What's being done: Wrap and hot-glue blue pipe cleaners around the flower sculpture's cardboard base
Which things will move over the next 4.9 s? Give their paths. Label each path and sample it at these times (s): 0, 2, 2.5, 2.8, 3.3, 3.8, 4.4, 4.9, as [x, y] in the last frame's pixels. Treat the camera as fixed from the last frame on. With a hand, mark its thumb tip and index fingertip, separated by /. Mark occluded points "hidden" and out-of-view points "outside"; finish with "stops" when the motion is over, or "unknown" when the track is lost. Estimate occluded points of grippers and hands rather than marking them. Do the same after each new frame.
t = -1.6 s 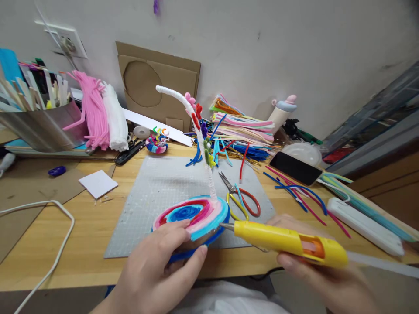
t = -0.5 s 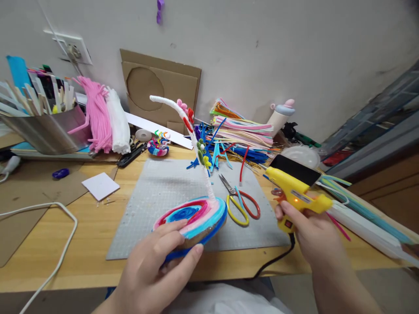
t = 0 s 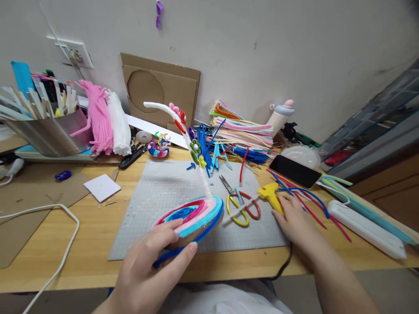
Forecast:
pipe cleaner flower sculpture on round base: [195, 215] [185, 224] [184, 225] [184, 226] [184, 226] [185, 226] [190, 215] [192, 210]
blue pipe cleaner: [200, 237] [191, 259] [189, 257] [188, 256] [188, 256] [189, 255] [193, 227] [196, 220]
right hand: [277, 207]/[275, 199] [206, 259]/[203, 243] [207, 258]/[204, 243] [207, 256]/[204, 243] [209, 256]/[205, 243] [210, 255]/[206, 243] [216, 228]/[204, 218] [210, 239]/[201, 211]

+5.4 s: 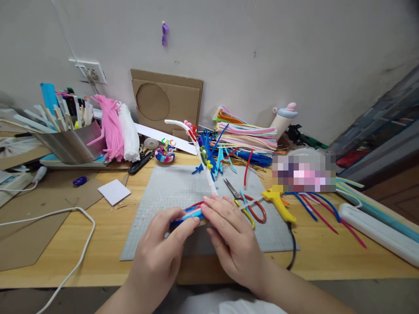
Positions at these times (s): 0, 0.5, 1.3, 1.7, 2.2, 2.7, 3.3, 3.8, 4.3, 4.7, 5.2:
pipe cleaner flower sculpture on round base: [196, 210] [196, 209] [200, 206] [198, 206] [204, 208] [203, 206] [204, 204] [202, 205] stops
blue pipe cleaner: [198, 218] [198, 215] [198, 213] [203, 214] [209, 216] [206, 211] [209, 208] [206, 209] [206, 217] [203, 211] [205, 214]
left hand: [176, 230]/[195, 221] [177, 228]/[195, 217] [178, 230]/[196, 218] [179, 228]/[197, 214] [177, 235]/[197, 226] [180, 229]/[197, 218] [182, 229]/[198, 217] [178, 230]/[194, 219] [173, 239]/[191, 229] [173, 236]/[190, 224] [175, 235]/[191, 225]
right hand: [215, 228]/[200, 209] [222, 219]/[199, 207] [217, 232]/[199, 208] [217, 231]/[196, 210] [228, 229]/[222, 196] [218, 219]/[211, 222] [222, 221]/[216, 230] [242, 212]/[237, 216] [231, 216]/[225, 205] [229, 217]/[219, 203] [230, 215]/[224, 214]

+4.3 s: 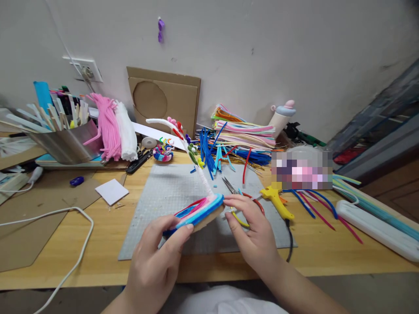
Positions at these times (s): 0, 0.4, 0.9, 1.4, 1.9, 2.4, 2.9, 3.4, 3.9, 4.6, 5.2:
blue pipe cleaner: [204, 215] [201, 210] [203, 213] [199, 208] [201, 209] [200, 209] [207, 215] [205, 213] [203, 209] [201, 209] [204, 210]
left hand: [171, 238]/[189, 228] [172, 235]/[188, 223] [173, 234]/[189, 224] [171, 233]/[186, 221] [172, 233]/[187, 222] [171, 232]/[186, 220] [176, 238]/[194, 230] [175, 237]/[191, 226] [174, 235]/[190, 225] stops
right hand: [229, 214]/[223, 203] [227, 215]/[216, 202] [229, 213]/[222, 213] [223, 212]/[215, 199] [223, 206]/[217, 204] [224, 203]/[221, 206] [223, 198]/[225, 204] [235, 201]/[232, 212] [239, 207]/[236, 198] [216, 226]/[202, 216] [230, 230]/[219, 239]

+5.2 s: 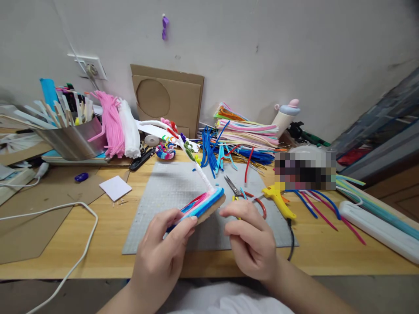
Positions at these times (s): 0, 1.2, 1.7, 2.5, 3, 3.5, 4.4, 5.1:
right hand: [232, 227]/[221, 235] [234, 203]/[232, 189] [222, 229]/[212, 228] [213, 210]/[211, 217] [263, 182]/[264, 188] [229, 200]/[229, 188] [247, 178]/[253, 192] [218, 229]/[204, 217]

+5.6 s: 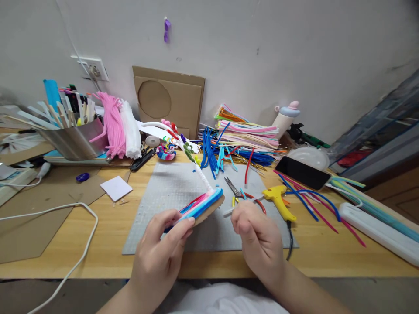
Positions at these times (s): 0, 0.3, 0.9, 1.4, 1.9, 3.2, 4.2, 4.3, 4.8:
pipe cleaner flower sculpture on round base: [202, 202] [201, 206] [203, 206] [196, 208] [203, 206] [194, 219] stops
yellow hot glue gun: [278, 199] [278, 199] [278, 199] [278, 199] [278, 199] [278, 199] [293, 198] [288, 196] [322, 193]
blue pipe cleaner: [205, 208] [203, 219] [208, 214] [184, 229] [208, 216] [199, 233] [208, 225] stops
left hand: [177, 231]/[192, 222] [179, 234]/[197, 227] [179, 235]/[197, 228] [180, 234]/[197, 229] [184, 235]/[199, 230] [163, 250]/[184, 245] [167, 247]/[196, 238] stops
right hand: [235, 220]/[236, 238] [214, 215]/[208, 216] [224, 208]/[227, 192] [202, 222]/[197, 228] [243, 218]/[233, 225] [259, 204]/[256, 201] [292, 209]/[293, 194] [290, 210]/[287, 193] [312, 196]/[305, 192]

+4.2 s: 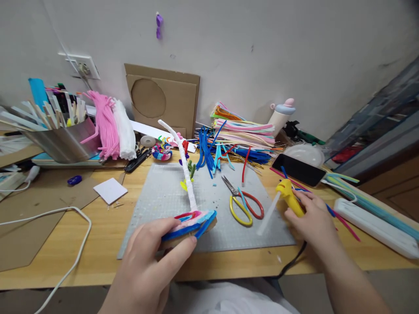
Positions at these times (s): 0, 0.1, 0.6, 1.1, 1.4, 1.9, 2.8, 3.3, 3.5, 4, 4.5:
yellow hot glue gun: [289, 195] [285, 194] [318, 190] [258, 210] [254, 219] [256, 222] [252, 223] [249, 223] [247, 225] [244, 226] [244, 227]
blue pipe cleaner: [205, 226] [205, 225] [204, 225] [203, 223] [201, 228] [202, 231] [202, 234] stops
left hand: [163, 251]/[192, 240] [162, 252]/[193, 241] [160, 251]/[191, 238] [160, 252]/[192, 241] [160, 252]/[190, 241] [165, 251]/[191, 245] [167, 253]/[193, 249] stops
right hand: [289, 206]/[290, 191] [287, 208]/[283, 191] [308, 193]/[301, 189] [258, 222]/[245, 225] [254, 233]/[242, 236] [255, 232]/[253, 246] [249, 234]/[264, 248] [247, 234]/[258, 245] [246, 237]/[252, 244] [244, 240]/[245, 243] [244, 240]/[242, 242]

